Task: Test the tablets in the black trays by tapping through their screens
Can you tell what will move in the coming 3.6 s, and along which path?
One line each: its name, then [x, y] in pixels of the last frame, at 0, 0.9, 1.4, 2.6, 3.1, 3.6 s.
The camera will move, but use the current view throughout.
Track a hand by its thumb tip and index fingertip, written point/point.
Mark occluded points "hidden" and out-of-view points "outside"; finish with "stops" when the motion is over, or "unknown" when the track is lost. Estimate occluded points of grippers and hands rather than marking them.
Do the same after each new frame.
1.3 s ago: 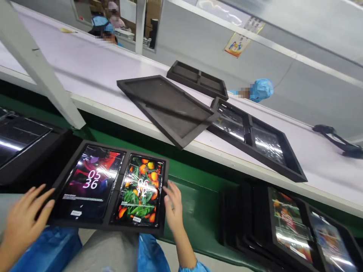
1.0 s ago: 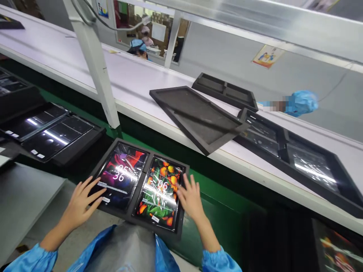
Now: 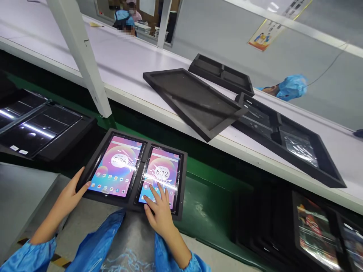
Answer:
right hand: [149, 205]/[143, 198] [185, 193]/[191, 186] [179, 174]/[185, 167] [178, 179]/[186, 169] [175, 170]/[186, 163] [175, 186]/[185, 174]

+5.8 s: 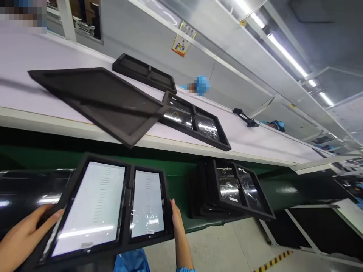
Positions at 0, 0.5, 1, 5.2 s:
black foam tray with two tablets: [28, 193] [28, 193] [65, 210] [243, 211]

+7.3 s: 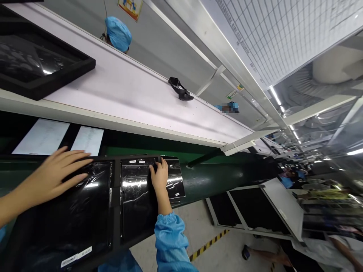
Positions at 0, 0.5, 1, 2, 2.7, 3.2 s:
right hand: [152, 165]/[155, 162] [144, 178]/[153, 167] [125, 228]/[131, 197] [139, 228]/[143, 215] [142, 199]/[145, 191] [132, 182]/[132, 172]

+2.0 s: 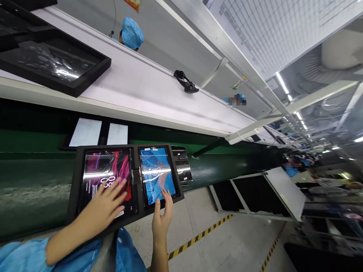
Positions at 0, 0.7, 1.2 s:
left hand: [121, 207]/[127, 195] [80, 164]/[75, 150] [89, 151]/[87, 142]
right hand: [160, 201]/[161, 192] [160, 180]/[161, 174] [151, 166]/[149, 158]

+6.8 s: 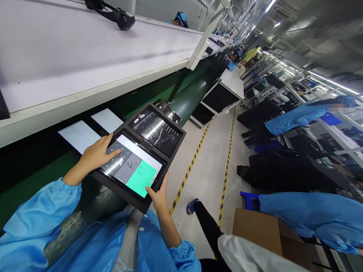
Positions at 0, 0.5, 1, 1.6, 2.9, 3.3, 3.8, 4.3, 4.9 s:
black foam tray with two tablets: [142, 150] [144, 150] [144, 149] [145, 149] [150, 150] stops
left hand: [120, 148]/[112, 132] [120, 144]/[113, 133] [118, 142]/[113, 133] [117, 146]/[114, 135] [113, 175]/[109, 165] [113, 177]/[107, 163] [112, 180]/[100, 164] [111, 176]/[102, 164] [110, 176]/[103, 166]
right hand: [148, 185]/[166, 170] [152, 182]/[166, 169] [151, 182]/[167, 170] [165, 167]/[175, 160] [152, 129]/[147, 127] [151, 135]/[147, 135] [178, 147]/[175, 144] [179, 151]/[177, 149] [175, 141]/[173, 135]

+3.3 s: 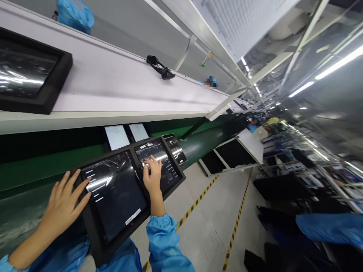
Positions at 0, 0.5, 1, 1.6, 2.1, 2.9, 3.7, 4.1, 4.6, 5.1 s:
left hand: [88, 196]/[91, 177] [85, 197]/[85, 175] [86, 193]/[87, 175] [86, 192]/[87, 177] [89, 186]/[92, 174] [86, 191]/[86, 173] stops
right hand: [147, 166]/[143, 164] [169, 191]/[167, 186] [169, 196]/[167, 193] [169, 182]/[169, 175] [170, 183]/[167, 183] [167, 180]/[164, 178] [168, 177]/[167, 174] [171, 178]/[169, 175] [171, 177]/[168, 176] [169, 182]/[166, 182]

